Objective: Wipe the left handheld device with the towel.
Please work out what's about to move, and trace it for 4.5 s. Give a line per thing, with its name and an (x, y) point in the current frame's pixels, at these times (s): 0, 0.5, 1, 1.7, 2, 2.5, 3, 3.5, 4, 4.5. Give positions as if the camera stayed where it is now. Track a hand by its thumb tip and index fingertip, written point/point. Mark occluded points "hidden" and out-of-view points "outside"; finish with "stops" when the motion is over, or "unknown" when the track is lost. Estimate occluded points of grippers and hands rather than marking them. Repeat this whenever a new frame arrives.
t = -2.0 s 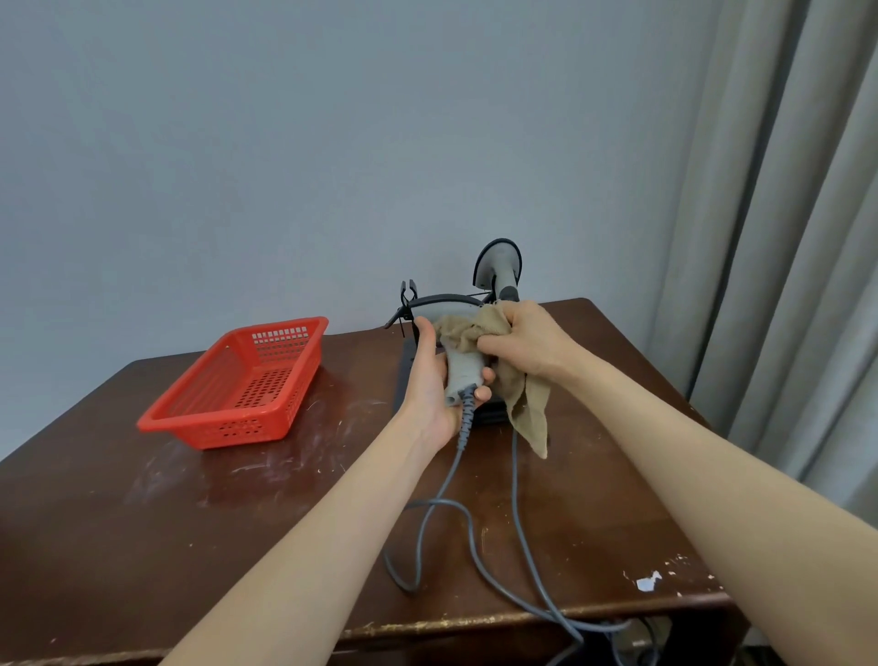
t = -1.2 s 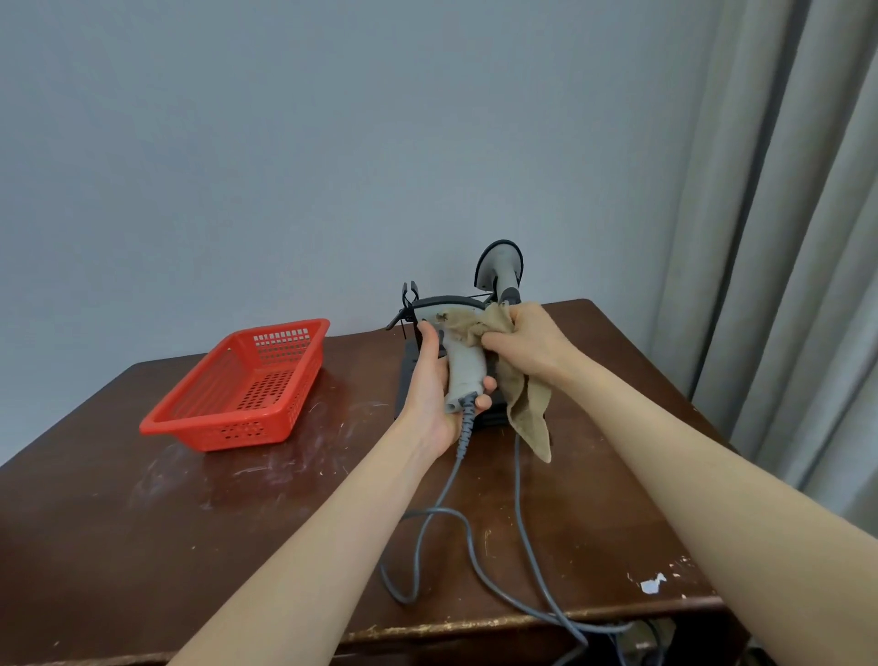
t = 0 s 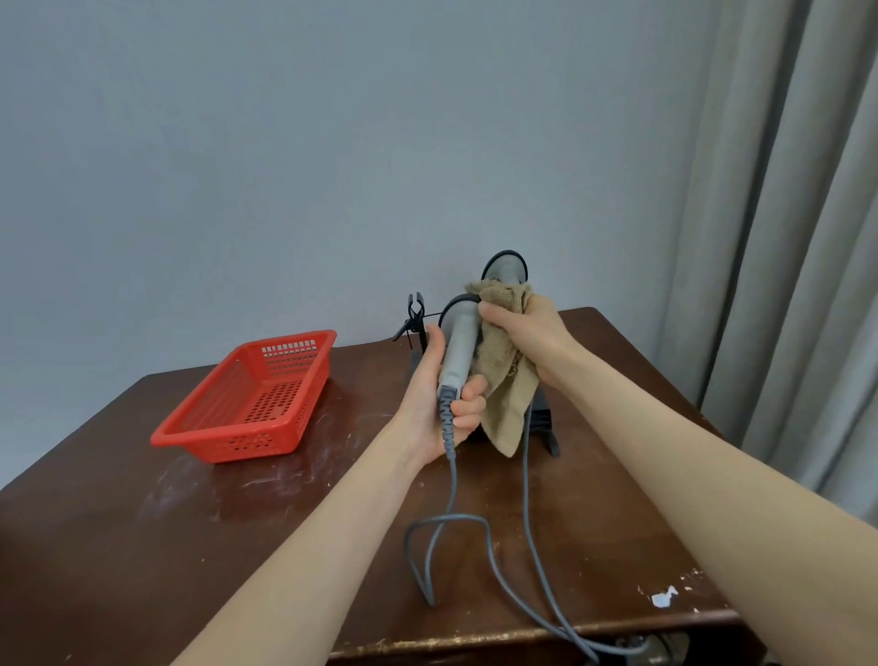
gray corded barcode scanner: (460, 345) (462, 348) (457, 364) (452, 365) (454, 355) (442, 350) (454, 336) (458, 365) stops
beige towel: (503, 367) (512, 383) (517, 408) (516, 399) (518, 393) (524, 385) (516, 384) (513, 402) stops
left hand: (440, 323)/(480, 373) (431, 325)/(477, 370) (417, 328)/(469, 384) (411, 340)/(466, 384) (409, 341)/(468, 381) (399, 345)/(474, 364) (438, 324)/(489, 348) (418, 332)/(474, 384) (416, 341)/(471, 392) (407, 341)/(464, 387)
right hand: (479, 306)/(472, 296) (483, 329)/(484, 334) (477, 353)/(476, 359) (475, 356)/(465, 370) (477, 347)/(480, 358) (504, 324)/(496, 335) (480, 325)/(474, 300) (467, 350)/(451, 359) (477, 351)/(467, 358) (478, 346)/(473, 349)

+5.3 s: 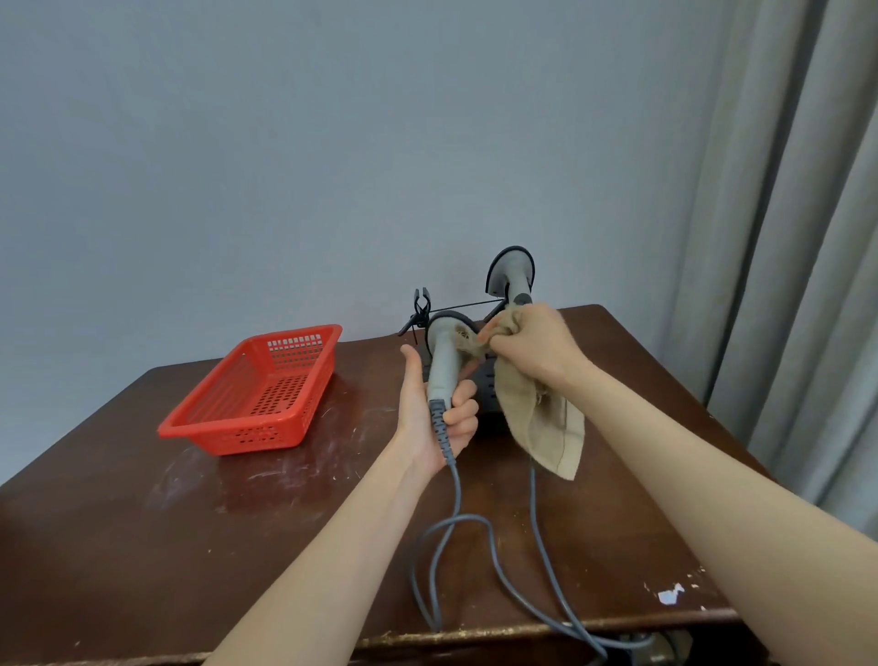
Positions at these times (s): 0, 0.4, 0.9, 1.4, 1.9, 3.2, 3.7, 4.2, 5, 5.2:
beige towel: (535, 400) (507, 374) (510, 378) (508, 416) (520, 425) (518, 420) (524, 415) (518, 410) (508, 421) (513, 413)
left hand: (409, 341)/(475, 368) (436, 328)/(493, 345) (419, 355)/(456, 377) (421, 369)/(454, 380) (420, 380)/(458, 389) (428, 374)/(460, 383) (427, 369)/(464, 378) (468, 394)/(466, 378) (413, 356)/(458, 369) (425, 360)/(465, 374)
right hand: (501, 340)/(494, 353) (497, 314)/(488, 314) (506, 312)/(499, 316) (447, 373)/(454, 370) (454, 382)/(449, 384) (466, 370)/(444, 385) (490, 350)/(476, 369) (461, 360)/(442, 378) (467, 373)/(430, 368) (480, 345)/(442, 332)

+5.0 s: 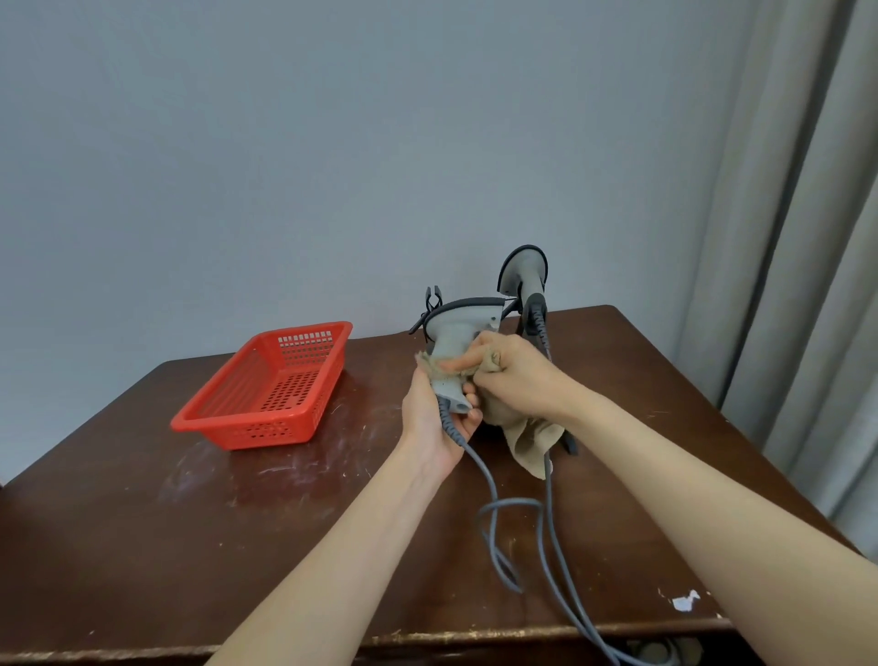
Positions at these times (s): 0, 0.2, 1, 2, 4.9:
gray corded barcode scanner: (453, 345) (460, 353) (459, 329) (473, 342) hidden
beige towel: (520, 422) (525, 413) (528, 390) (532, 409) (508, 390)
left hand: (425, 354)/(470, 368) (437, 359)/(477, 373) (434, 353)/(474, 366) (455, 381)/(481, 398) unknown
right hand: (480, 372)/(442, 366) (493, 344)/(455, 330) (529, 327)/(515, 314) (491, 349)/(464, 345) (508, 320)/(489, 304)

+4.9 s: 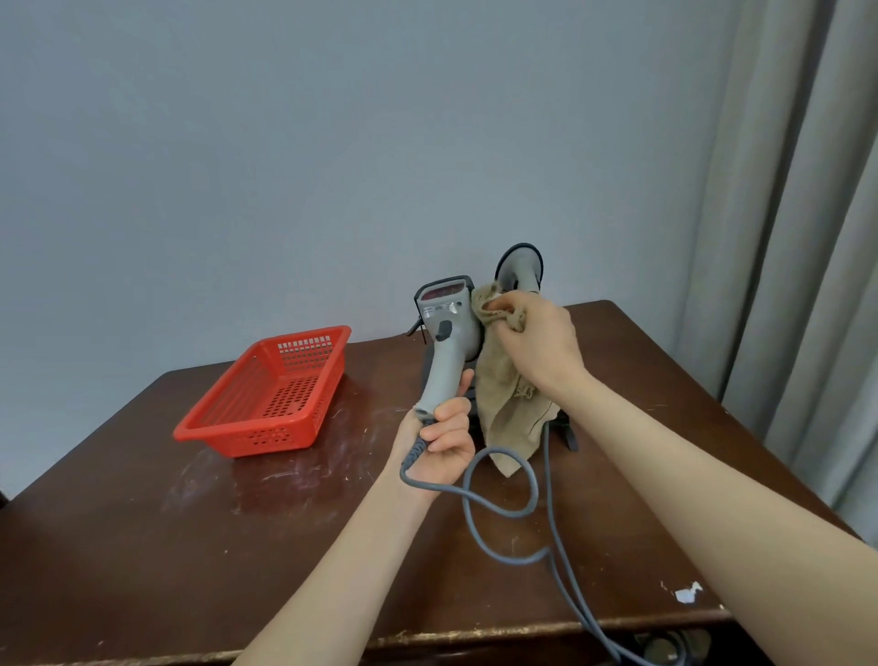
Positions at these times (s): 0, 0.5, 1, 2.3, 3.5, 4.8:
gray corded barcode scanner: hidden hidden hidden (502, 351) (606, 298) (604, 347)
beige towel: (506, 389) (511, 421) (514, 386) (553, 413) (661, 352) (702, 383)
right hand: (503, 318)/(484, 303) (468, 376)/(447, 376) (499, 307)/(506, 304) (505, 337)/(496, 334) (647, 259)/(641, 271) (658, 301)/(644, 294)

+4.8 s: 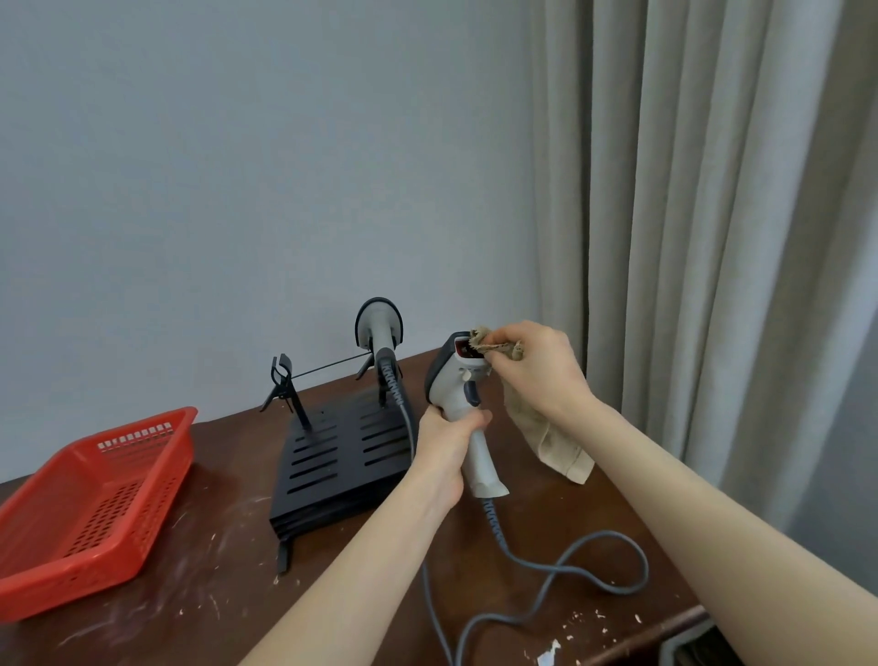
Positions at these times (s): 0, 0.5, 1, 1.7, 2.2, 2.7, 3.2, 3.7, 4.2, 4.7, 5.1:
gray corded barcode scanner: (458, 397) (449, 409) (452, 419) (457, 427) (456, 422) (453, 419) (456, 421) (460, 420) (449, 416) (453, 422) (455, 422)
beige towel: (540, 424) (519, 436) (522, 445) (550, 455) (542, 454) (541, 429) (530, 445) (552, 445) (591, 457) (552, 454) (548, 451)
left hand: (487, 414)/(469, 403) (484, 424)/(460, 412) (490, 433)/(464, 424) (490, 447)/(470, 441) (488, 437)/(468, 430) (483, 438)/(464, 423) (491, 438)/(471, 425) (494, 440)/(472, 427) (480, 437)/(460, 424) (486, 442)/(465, 431) (489, 443)/(467, 435)
right hand: (493, 350)/(481, 343) (467, 366)/(456, 363) (470, 374)/(455, 369) (492, 372)/(480, 369) (473, 374)/(459, 375) (523, 357)/(523, 353) (473, 368)/(463, 366) (488, 370)/(471, 370) (537, 364)/(525, 357) (493, 370)/(470, 363) (491, 375)/(467, 367)

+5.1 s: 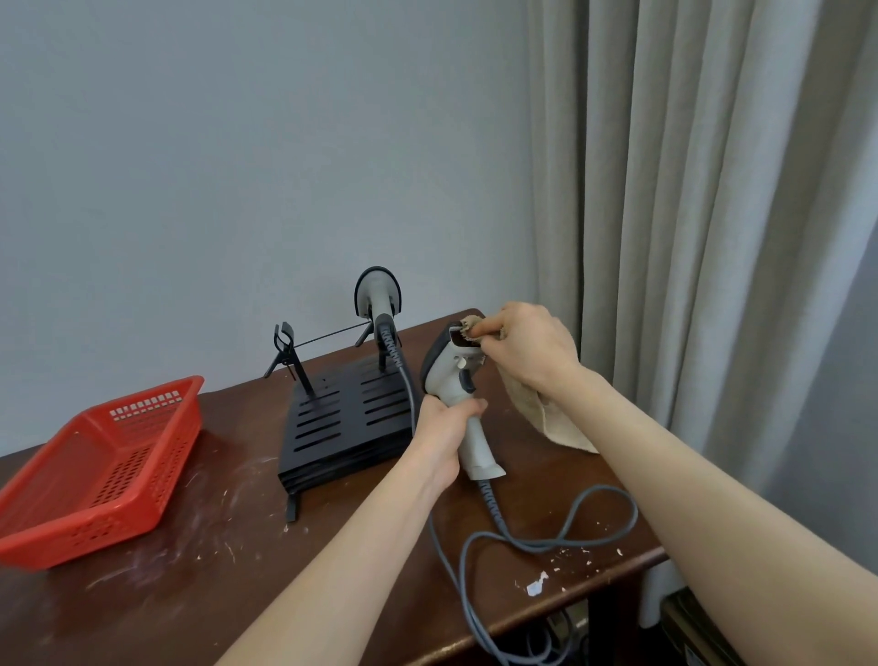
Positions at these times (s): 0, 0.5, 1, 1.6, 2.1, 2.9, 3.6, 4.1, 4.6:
right hand: (487, 337)/(463, 330) (473, 338)/(451, 333) (516, 316)/(508, 319) (479, 331)/(460, 324) (495, 333)/(474, 333) (498, 326)/(479, 323) (513, 321)/(504, 321) (487, 331)/(470, 323) (480, 336)/(468, 339)

